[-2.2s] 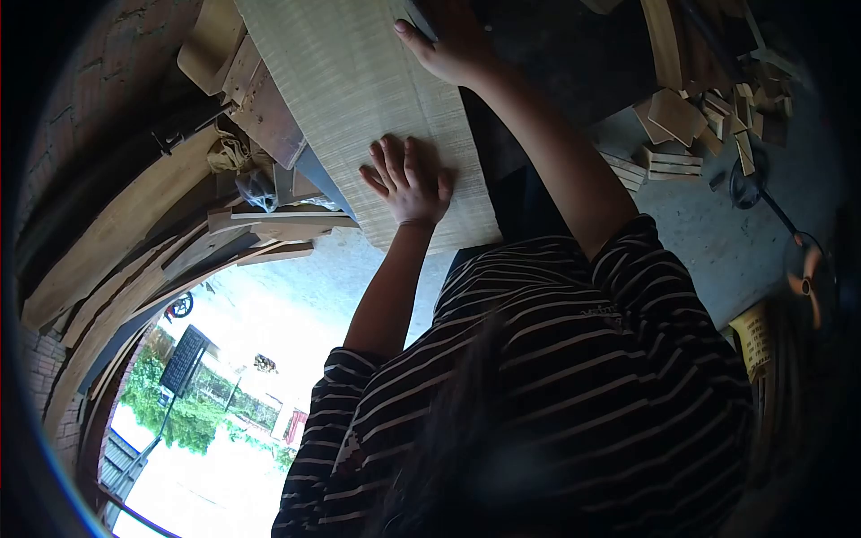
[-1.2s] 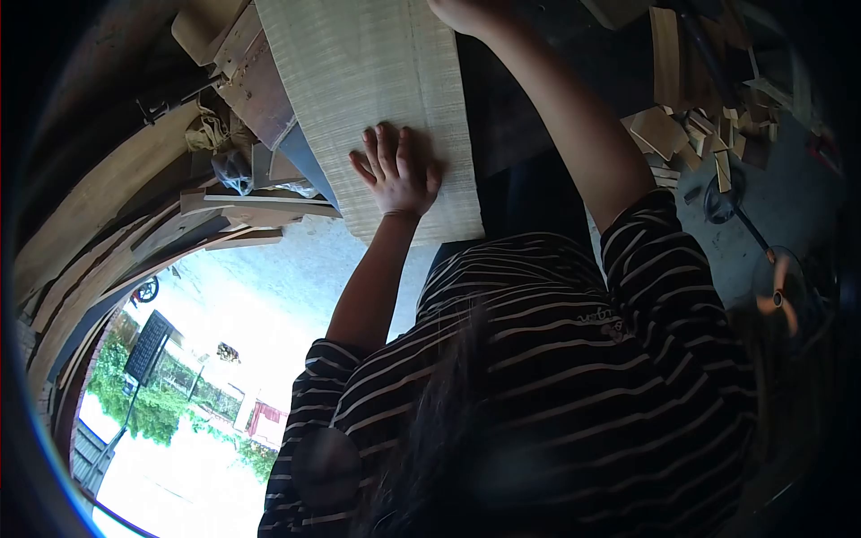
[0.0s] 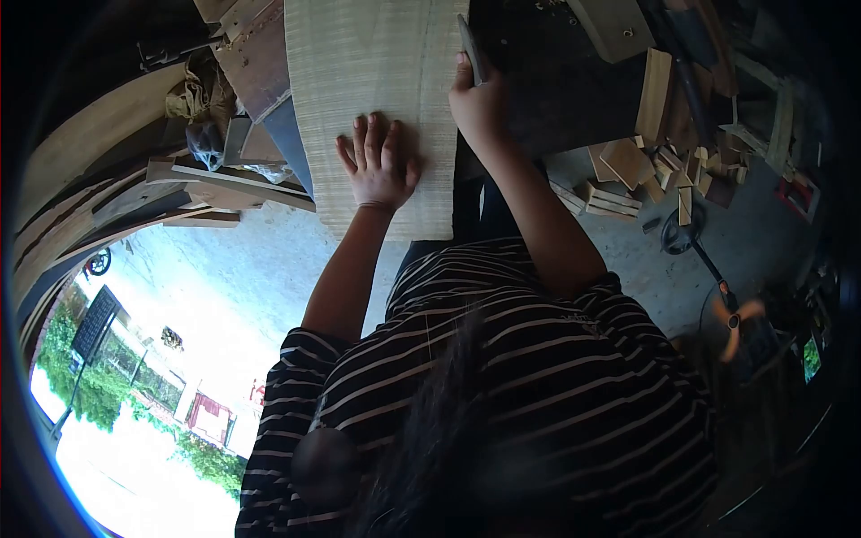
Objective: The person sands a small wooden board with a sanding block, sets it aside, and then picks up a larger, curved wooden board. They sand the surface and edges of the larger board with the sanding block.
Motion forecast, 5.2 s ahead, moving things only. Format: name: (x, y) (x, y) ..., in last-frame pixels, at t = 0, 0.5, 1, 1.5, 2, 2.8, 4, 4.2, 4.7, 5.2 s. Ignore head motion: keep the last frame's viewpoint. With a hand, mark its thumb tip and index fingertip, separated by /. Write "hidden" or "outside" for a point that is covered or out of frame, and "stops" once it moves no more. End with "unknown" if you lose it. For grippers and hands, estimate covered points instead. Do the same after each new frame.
folded gray and blue sandpaper: (472, 51) (461, 58) (479, 48) (506, 13) (454, 1) hidden (466, 17) (471, 8) (472, 46) (472, 47)
right hand: (455, 62)/(459, 45) (445, 82)/(454, 33) (468, 50)/(468, 45) (498, 21)/(510, 16) (397, 6)/outside unknown

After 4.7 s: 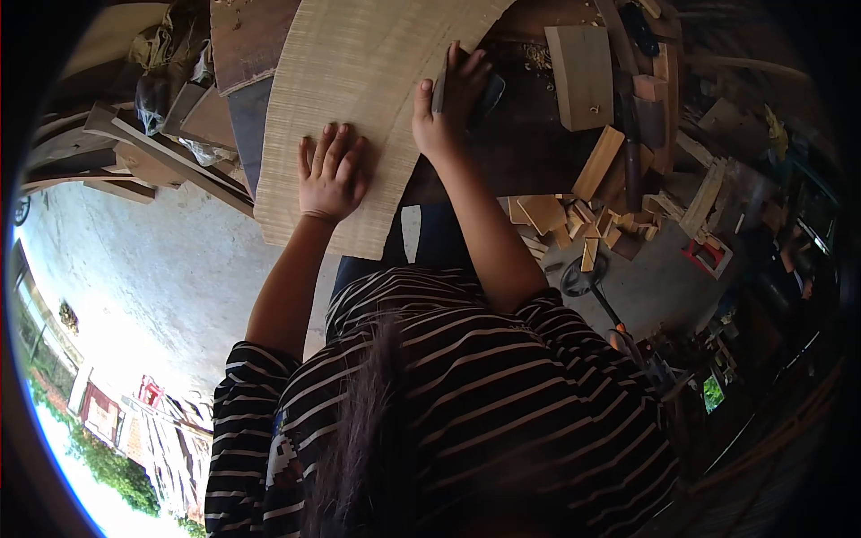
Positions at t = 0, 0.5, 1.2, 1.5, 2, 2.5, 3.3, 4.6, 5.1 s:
large curved pale wooden board: (374, 65) (374, 65) (374, 65) (374, 65) (374, 65) (374, 65) (374, 65) (364, 66) (384, 38)
folded gray and blue sandpaper: (467, 89) (465, 90) (484, 54) (463, 88) (476, 87) (483, 72) (441, 116) (452, 32) outside
right hand: (418, 80)/(457, 46) (413, 84)/(441, 48) (436, 32)/outside (435, 90)/(472, 60) (462, 87)/(446, 99) (463, 77)/(454, 87) (402, 127)/(444, 91) (401, 54)/(423, 8) (418, 7)/outside

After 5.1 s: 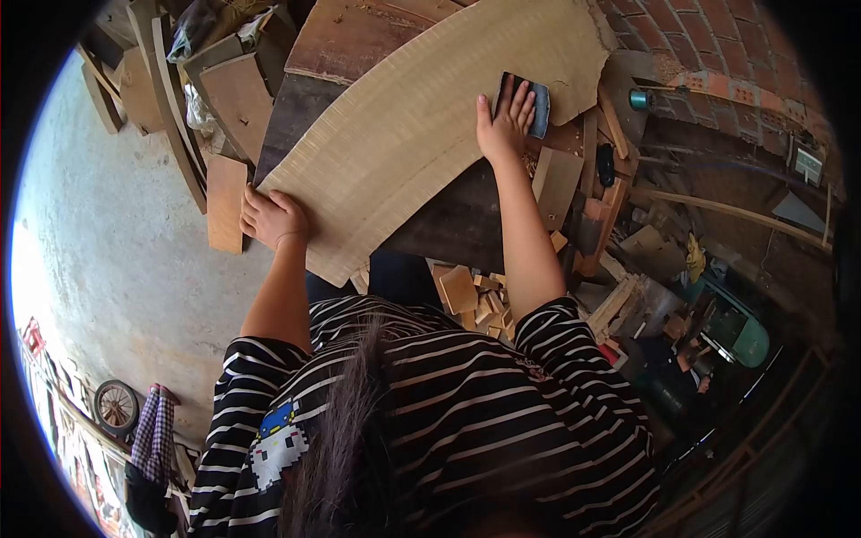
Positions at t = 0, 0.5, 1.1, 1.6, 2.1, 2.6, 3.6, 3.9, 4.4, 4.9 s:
large curved pale wooden board: (433, 105) (432, 110) (445, 89) (445, 97) (457, 126) (466, 140) (491, 153) (502, 157) (514, 148) (514, 148)
folded gray and blue sandpaper: (523, 105) (523, 99) (404, 214) (463, 259) (467, 226) (480, 255) (476, 293) (485, 287) (451, 248) (471, 216)
left hand: (273, 190)/(246, 185) (272, 190)/(246, 185) (270, 188)/(245, 184) (287, 196)/(261, 196) (312, 238)/(299, 237) (327, 247)/(312, 252) (416, 188)/(398, 174) (423, 187)/(410, 177) (436, 271)/(461, 253) (454, 219)/(483, 213)
right hand: (478, 98)/(513, 77) (473, 93)/(507, 66) (379, 244)/(381, 212) (448, 259)/(458, 243) (465, 213)/(457, 209) (456, 234)/(490, 223) (469, 279)/(492, 276) (465, 276)/(490, 268) (409, 265)/(431, 234) (594, 254)/(613, 253)

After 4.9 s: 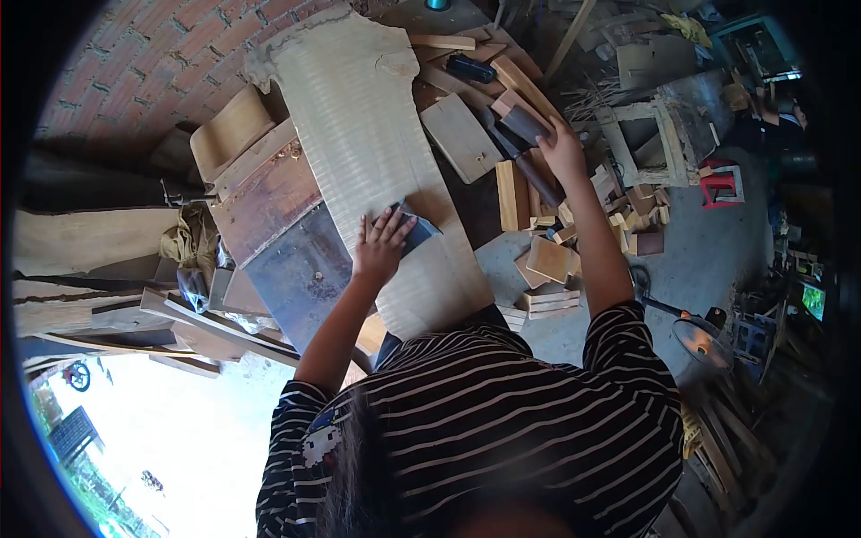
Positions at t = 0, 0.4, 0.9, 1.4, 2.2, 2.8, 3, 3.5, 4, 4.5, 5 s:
folded gray and blue sandpaper: (409, 229) (382, 171) (385, 192) (391, 189) (386, 185) (387, 179) (387, 178) (384, 179) stops
reddish wooden sanding block: (525, 124) (523, 116) (492, 160) (435, 197) (433, 195) (429, 198) (452, 192) (456, 185) (456, 185) (459, 187) (440, 177)
dark gray sandpaper sheet: (525, 126) (528, 119) (492, 155) (433, 204) (420, 215) (416, 217) (412, 217) (402, 219) (406, 208) stops
left hand: (403, 243)/(413, 219) (376, 188)/(378, 162) (404, 208)/(383, 183) (407, 229)/(387, 195) (385, 237)/(381, 180) (391, 218)/(389, 192) (383, 218)/(390, 198) (379, 218)/(388, 199) (382, 220)/(393, 184) unknown
right hand: (538, 136)/(553, 114) (529, 132)/(540, 109) (497, 166)/(499, 150) (429, 220)/(446, 198) (438, 240)/(419, 232) (438, 240)/(414, 218) (450, 227)/(435, 201) (405, 219)/(417, 201) (412, 190)/(417, 177) (455, 181)/(484, 162) (432, 206)/(462, 171)

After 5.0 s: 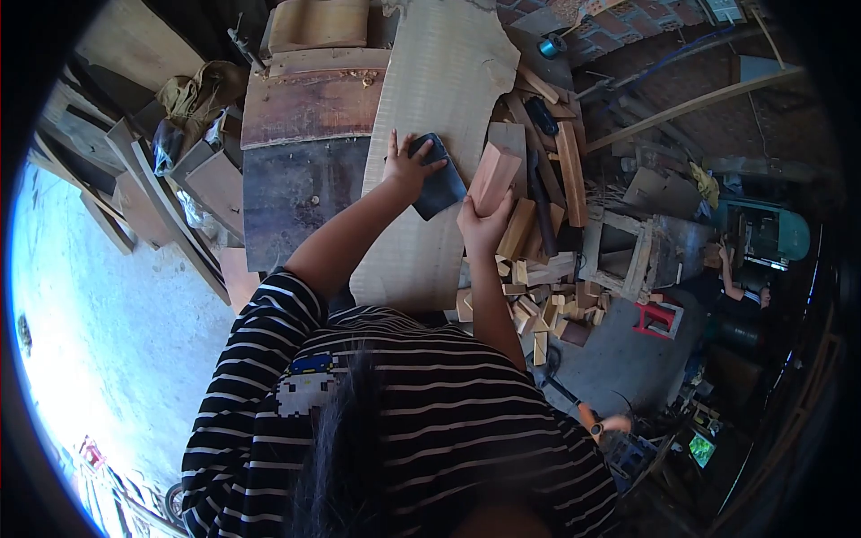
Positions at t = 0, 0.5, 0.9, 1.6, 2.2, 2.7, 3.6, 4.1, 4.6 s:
folded gray and blue sandpaper: (430, 153) (424, 151) (420, 158) (414, 170) (404, 167) (408, 164) (414, 157) (466, 188) (446, 243)
reddish wooden sanding block: (492, 180) (453, 159) (431, 163) (436, 159) (425, 166) (434, 165) (433, 157) (465, 199) (459, 238)
dark gray sandpaper sheet: (439, 188) (428, 195) (421, 203) (420, 197) hidden hidden hidden hidden hidden
left hand: (417, 183)/(444, 163) (409, 191)/(440, 164) (406, 188)/(423, 159) (408, 190)/(421, 168) (415, 190)/(391, 169) (423, 178)/(410, 171) (423, 164)/(407, 165) (458, 215)/(440, 180) (384, 181)/(362, 157)
right hand: (466, 199)/(506, 187) (440, 172)/(469, 149) (424, 189)/(443, 163) (428, 181)/(446, 150) (422, 190)/(442, 156) (419, 185)/(465, 164) (415, 178)/(454, 161) (485, 190)/(450, 185) (441, 251)/(463, 228)

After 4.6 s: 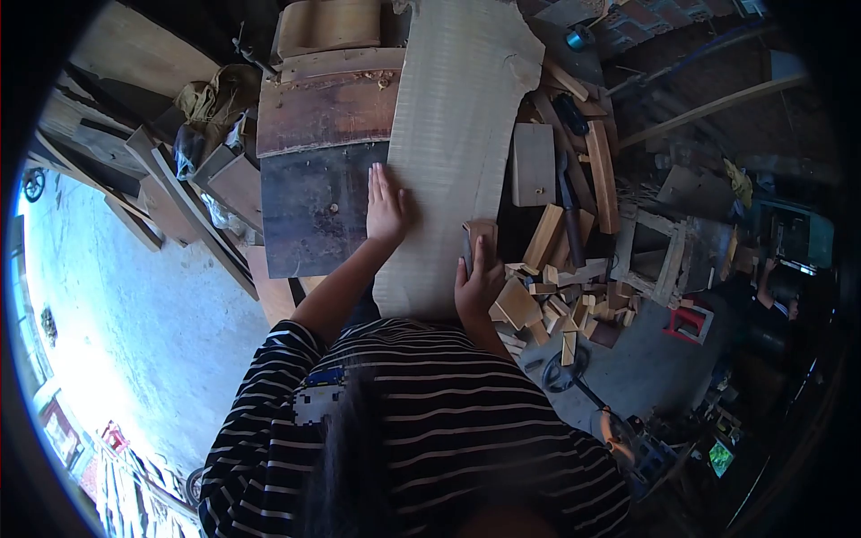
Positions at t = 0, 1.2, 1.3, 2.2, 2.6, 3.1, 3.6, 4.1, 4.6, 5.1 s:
folded gray and blue sandpaper: (468, 253) (454, 255) (461, 227) (435, 247) (460, 108) (464, 28) (424, 254) (435, 244) (446, 234) (476, 105)
reddish wooden sanding block: (482, 249) (470, 256) (475, 222) (449, 240) (473, 99) (477, 22) (441, 248) (450, 239) (459, 230) (490, 98)
left hand: (403, 189)/(379, 164) (396, 192)/(382, 165) (396, 192)/(382, 166) (385, 191)/(378, 169) (387, 196)/(379, 172) (387, 194)/(378, 171) (389, 195)/(382, 172) (394, 198)/(382, 173) stops
right hand: (463, 260)/(486, 238) (456, 273)/(467, 246) (460, 242)/(469, 214) (451, 263)/(464, 225) (463, 122)/(485, 83) (466, 33)/(496, 12) (429, 267)/(457, 239) (469, 13)/outside (455, 247)/(476, 215) (475, 112)/(507, 90)

